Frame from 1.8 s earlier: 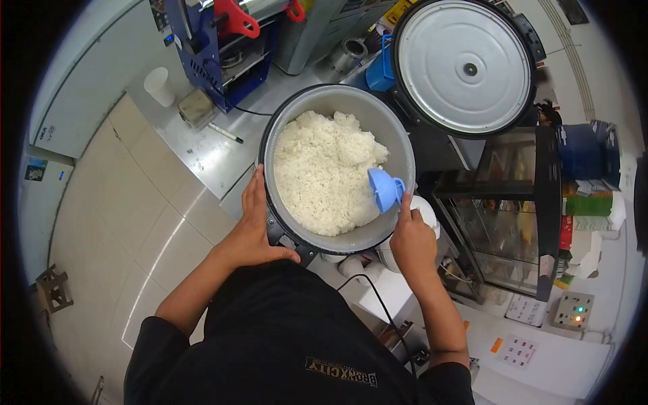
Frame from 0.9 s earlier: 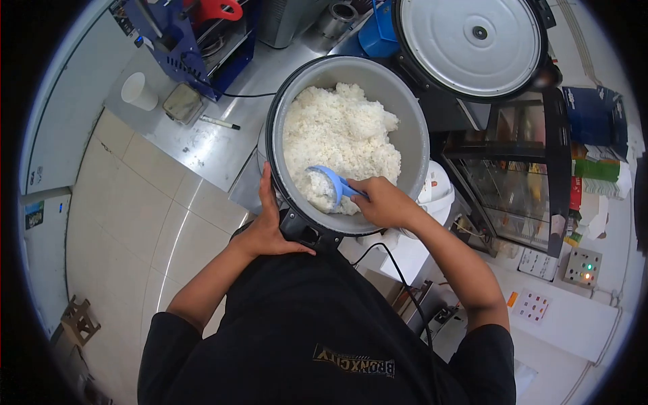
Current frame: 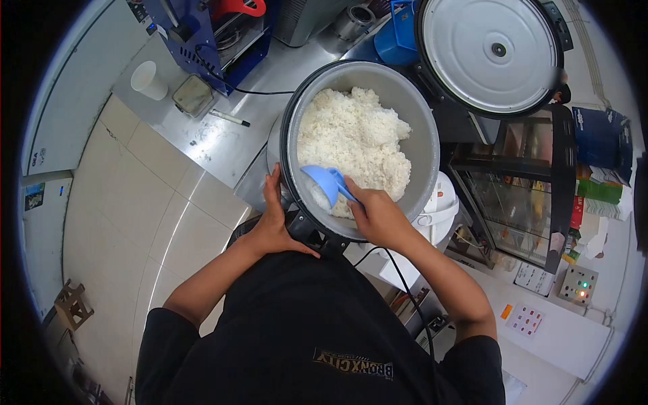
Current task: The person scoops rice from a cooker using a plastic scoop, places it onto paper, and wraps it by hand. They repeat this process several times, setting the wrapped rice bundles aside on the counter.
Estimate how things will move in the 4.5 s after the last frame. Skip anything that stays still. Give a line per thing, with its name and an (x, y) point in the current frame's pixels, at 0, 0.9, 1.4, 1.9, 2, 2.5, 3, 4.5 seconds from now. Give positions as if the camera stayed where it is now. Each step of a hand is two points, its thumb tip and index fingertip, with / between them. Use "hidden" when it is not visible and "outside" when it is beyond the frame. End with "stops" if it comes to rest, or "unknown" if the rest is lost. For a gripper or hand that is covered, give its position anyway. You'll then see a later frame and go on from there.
blue plastic rice scoop: (326, 183) (353, 167) (320, 177) (316, 176) (324, 182) (372, 183) (466, 279) (439, 259)
round portion of white rice: hidden (338, 166) hidden hidden hidden (359, 174) (465, 272) (408, 262)
left hand: (314, 255)/(265, 172) (314, 251)/(265, 171) (313, 251)/(265, 171) (319, 253)/(272, 173) (319, 250)/(275, 170) (316, 253)/(266, 174) (295, 231)/(272, 183) (388, 278)/(394, 273)
right hand: (355, 203)/(350, 177) (376, 188)/(370, 167) (342, 212)/(351, 177) (346, 196)/(340, 171) (356, 201)/(349, 176) (400, 211)/(384, 186) (462, 295)/(459, 287) (434, 277)/(445, 267)

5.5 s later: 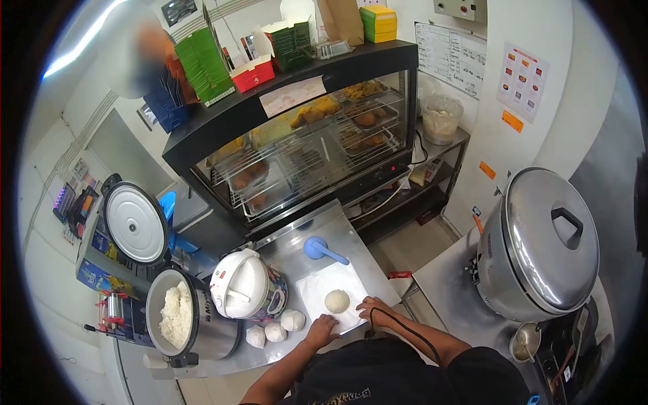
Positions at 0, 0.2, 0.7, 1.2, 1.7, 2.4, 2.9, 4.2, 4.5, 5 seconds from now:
left hand: (340, 334)/(338, 320) (341, 333)/(339, 322) (337, 329)/(337, 324) (331, 323)/(333, 320) (342, 329)/(339, 321) (334, 325)/(330, 322) (325, 319)/(322, 315) (320, 317)/(319, 316) (321, 312)/(318, 313) (319, 309)/(319, 312)
right hand: (365, 318)/(360, 313) (362, 319)/(356, 313) (361, 322)/(357, 316) (358, 321)/(354, 313) (354, 315)/(353, 313) (356, 315)/(356, 313) (355, 304)/(355, 302) (360, 303)/(363, 302) (356, 297)/(361, 296) (348, 316)/(348, 314)

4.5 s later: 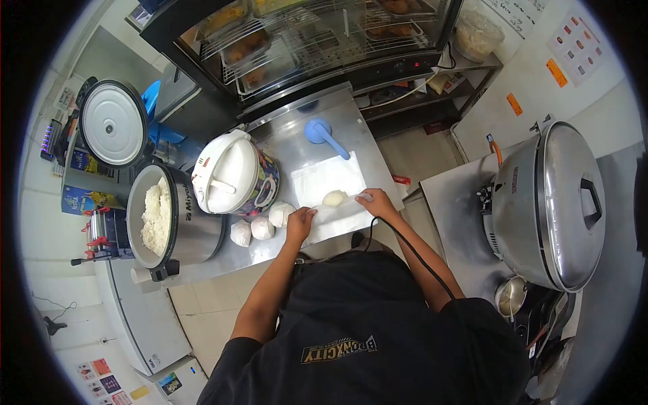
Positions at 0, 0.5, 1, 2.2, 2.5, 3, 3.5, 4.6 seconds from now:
white wrapping paper sheet: (330, 188) (330, 188) (334, 189) (349, 197) (346, 203) (338, 195) (342, 201) (336, 202)
left hand: (315, 208)/(311, 210) (314, 205)/(313, 208) (308, 184)/(305, 184) (338, 199)/(341, 195) (336, 208)/(341, 200) (317, 196)/(315, 191) (323, 202)/(330, 196) (321, 223)/(324, 214)
right hand: (357, 196)/(362, 195) (346, 217)/(347, 214) (341, 228)/(334, 213) (342, 225)/(333, 208) (344, 224)/(335, 210) (357, 186)/(358, 184) (341, 226)/(336, 211) (361, 211)/(354, 199)

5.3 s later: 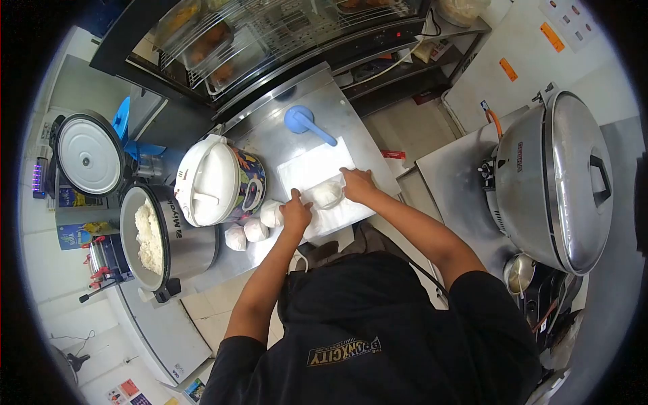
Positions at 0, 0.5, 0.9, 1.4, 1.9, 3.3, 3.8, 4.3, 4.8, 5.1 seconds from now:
blue plastic rice scoop: (304, 122) (304, 122) (304, 122) (304, 122) (304, 122) (302, 119) (270, 92) (160, 230) (174, 257) (171, 256)
white wrapping paper sheet: (326, 194) (327, 195) (327, 196) (327, 194) (333, 210) (220, 260) stops
left hand: (310, 203)/(303, 202) (308, 205)/(309, 201) (316, 218)/(314, 207) (331, 179)/(312, 187) (343, 211)/(326, 201) (223, 251)/(213, 256) (204, 287)/(199, 289) (175, 300)/(142, 289) (174, 299)/(145, 288) unknown
right hand: (345, 183)/(344, 170) (349, 194)/(347, 193) (358, 196)/(349, 189) (353, 201)/(346, 191) (346, 216)/(343, 199) (312, 134)/(312, 113) (260, 123)/(267, 103) (151, 241)/(141, 229) (158, 266)/(162, 259) (153, 262)/(158, 258)

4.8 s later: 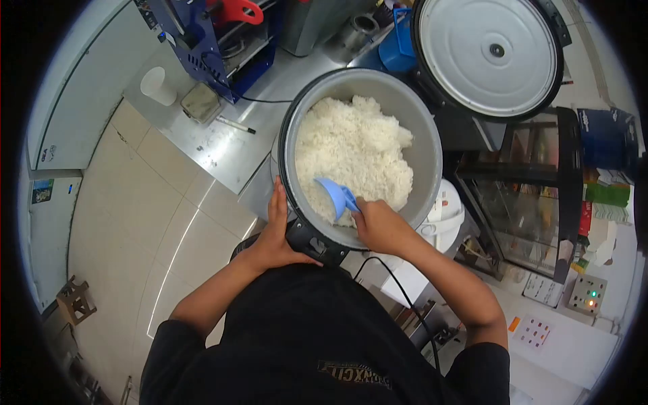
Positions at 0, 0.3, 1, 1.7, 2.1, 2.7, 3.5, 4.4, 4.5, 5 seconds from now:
blue plastic rice scoop: (337, 197) (338, 192) (344, 180) (320, 194) (338, 159) (307, 173) (462, 246) (410, 278) stops
round portion of white rice: hidden hidden hidden hidden (323, 161) (393, 199) (468, 243) hidden hidden hidden
right hand: (356, 213)/(361, 209) (362, 203)/(356, 197) (370, 191)/(367, 174) (345, 202)/(347, 198) (359, 177)/(357, 168) (331, 194)/(334, 192) (466, 273)/(456, 271) (412, 300)/(423, 289) stops

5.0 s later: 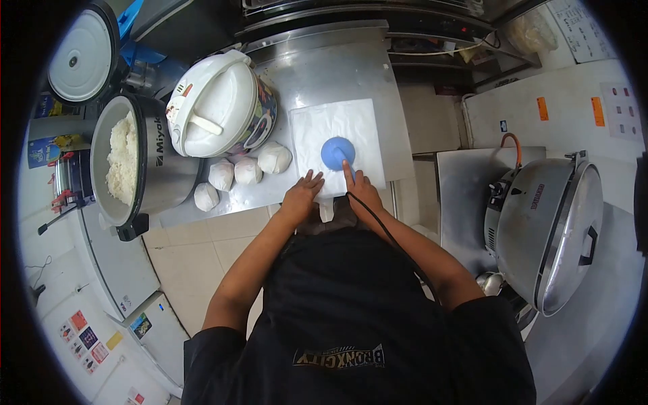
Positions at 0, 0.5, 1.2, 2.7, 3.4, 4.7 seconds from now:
blue plastic rice scoop: (338, 155) (340, 154) (356, 103) (346, 71) stops
left hand: (316, 200)/(323, 177) (316, 195)/(318, 185) (320, 192)/(322, 183) (309, 153)/(306, 151) (335, 118)/(334, 108) (328, 135)/(327, 124)
right hand: (354, 187)/(348, 158) (364, 179)/(353, 153) (370, 129)/(370, 105) (341, 187)/(334, 173) (345, 182)/(340, 160) (366, 123)/(364, 120)

